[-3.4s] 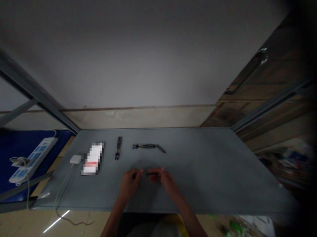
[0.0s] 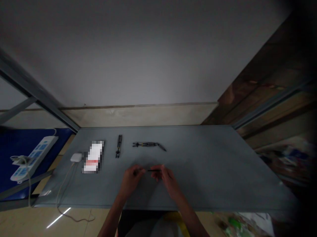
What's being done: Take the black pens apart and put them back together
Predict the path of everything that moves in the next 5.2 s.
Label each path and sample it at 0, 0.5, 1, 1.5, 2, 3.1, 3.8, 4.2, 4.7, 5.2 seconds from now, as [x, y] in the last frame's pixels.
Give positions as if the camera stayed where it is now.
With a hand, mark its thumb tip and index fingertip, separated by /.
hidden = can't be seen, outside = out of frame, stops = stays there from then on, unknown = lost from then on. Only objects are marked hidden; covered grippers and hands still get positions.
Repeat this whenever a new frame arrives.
black pen: [137, 172] [140, 171] [140, 168] [140, 166] [139, 163] [143, 164] [144, 166] stops
thin pen refill: [153, 170] [155, 169] [151, 172] hidden hidden [147, 164] hidden hidden hidden hidden
black pen grip section: [162, 147] [162, 147] [162, 147] [162, 147] [162, 147] [155, 161] [152, 165] hidden hidden hidden
left hand: [144, 169]/[143, 173] [143, 170]/[144, 175] [147, 174]/[148, 173] [148, 172]/[151, 169] [138, 165]/[141, 162] [140, 167]/[143, 164] [142, 168]/[144, 164] [145, 171]/[144, 164] [144, 170]/[145, 165] [142, 170]/[145, 166]
right hand: [162, 164]/[151, 169] [166, 164]/[155, 169] [156, 168]/[148, 166] [148, 171]/[144, 162] [154, 167]/[153, 154] [161, 159]/[160, 159] [154, 164]/[152, 162] [151, 166]/[149, 165] [150, 164]/[152, 174] [149, 164]/[150, 174]

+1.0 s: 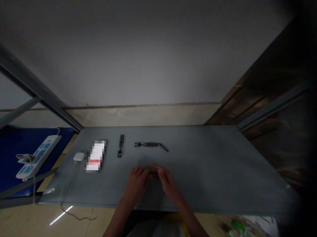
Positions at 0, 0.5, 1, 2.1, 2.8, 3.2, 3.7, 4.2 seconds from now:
thin pen refill: [153, 172] hidden hidden [149, 164] hidden hidden hidden hidden
black pen grip section: [164, 147] [164, 147] [164, 147] [157, 161] [155, 165] hidden hidden hidden
left hand: [149, 175]/[150, 174] [150, 173]/[153, 170] [140, 166]/[143, 163] [142, 167]/[145, 165] [144, 169]/[146, 164] [147, 171]/[146, 165] [146, 171]/[147, 166] [144, 170]/[147, 167]
right hand: [158, 168]/[150, 167] [151, 172]/[146, 163] [156, 168]/[155, 155] [163, 160]/[162, 159] [156, 164]/[154, 162] [153, 166]/[151, 165] [153, 164]/[154, 174] [151, 165]/[153, 174]

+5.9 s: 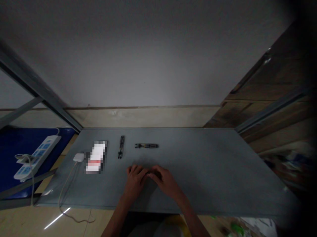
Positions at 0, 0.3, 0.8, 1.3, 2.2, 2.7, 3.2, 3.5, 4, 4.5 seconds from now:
black pen: [148, 172] [151, 174] [148, 170] [146, 169] [154, 172] [160, 176] [157, 177] [151, 174] [142, 170] [146, 171]
left hand: [148, 174]/[150, 171] [151, 176]/[151, 172] [142, 169]/[143, 161] [138, 166]/[139, 168] [148, 179]/[150, 179] [159, 194]/[161, 199] [156, 188]/[160, 189] [155, 183]/[158, 183] [148, 173]/[151, 170] [142, 168]/[141, 173]
right hand: [150, 172]/[151, 175] [153, 170]/[156, 182] [156, 169]/[155, 173] [156, 168]/[157, 174] [160, 163]/[162, 171] [161, 171]/[157, 171] [157, 171]/[154, 179] [156, 172]/[152, 162] [153, 175]/[153, 183] [158, 175]/[155, 174]

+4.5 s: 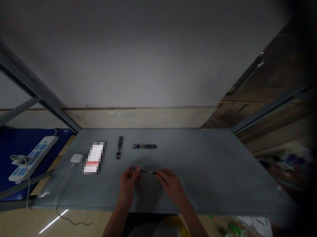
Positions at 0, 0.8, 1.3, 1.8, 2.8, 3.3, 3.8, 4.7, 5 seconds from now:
black pen: [144, 171] [157, 179] [161, 175] [162, 173] [160, 176] [161, 176] [162, 176] [161, 174] [160, 174]
left hand: [140, 169]/[139, 173] [158, 186]/[154, 183] [149, 173]/[155, 178] [142, 168]/[154, 174] stops
right hand: [156, 175]/[153, 174] [168, 163]/[160, 161] [169, 160]/[165, 165] [172, 159]/[169, 164] [171, 162]/[172, 168] stops

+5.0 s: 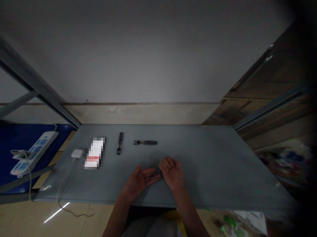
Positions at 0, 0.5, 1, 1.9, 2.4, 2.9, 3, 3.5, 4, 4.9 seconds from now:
black pen: [161, 169] [162, 169] [163, 170] [141, 160] [141, 157] [130, 146] [130, 146] [130, 147] [125, 144] [123, 143]
left hand: [141, 164]/[154, 171] [142, 164]/[154, 170] [143, 163]/[155, 170] [133, 154]/[132, 153] [146, 163]/[150, 163] [126, 154]/[125, 152] [127, 155]/[125, 153] [125, 158]/[125, 156] [124, 154]/[123, 155] [124, 153]/[122, 156]
right hand: [172, 158]/[174, 165] [172, 157]/[174, 165] [173, 157]/[175, 165] [150, 167]/[151, 175] stops

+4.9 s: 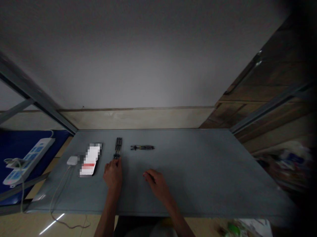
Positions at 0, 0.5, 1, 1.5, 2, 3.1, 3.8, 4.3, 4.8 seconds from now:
black pen: [142, 149] [142, 149] [142, 149] [143, 148] [146, 166] [147, 172] [149, 172] [148, 168] [147, 168]
left hand: [120, 159]/[118, 162] [119, 159]/[116, 159] [128, 156]/[128, 154] [141, 151]/[142, 147] [139, 167]/[144, 164] [143, 172]/[145, 173] [147, 173]/[149, 170] [139, 165]/[141, 166] [138, 170]/[140, 170]
right hand: [145, 173]/[145, 180] [145, 173]/[146, 181] [145, 174]/[145, 180] [145, 173]/[146, 180] [152, 169]/[150, 160] [150, 175]/[150, 170] [152, 173]/[151, 171] [159, 169]/[157, 167] [160, 169]/[159, 166]

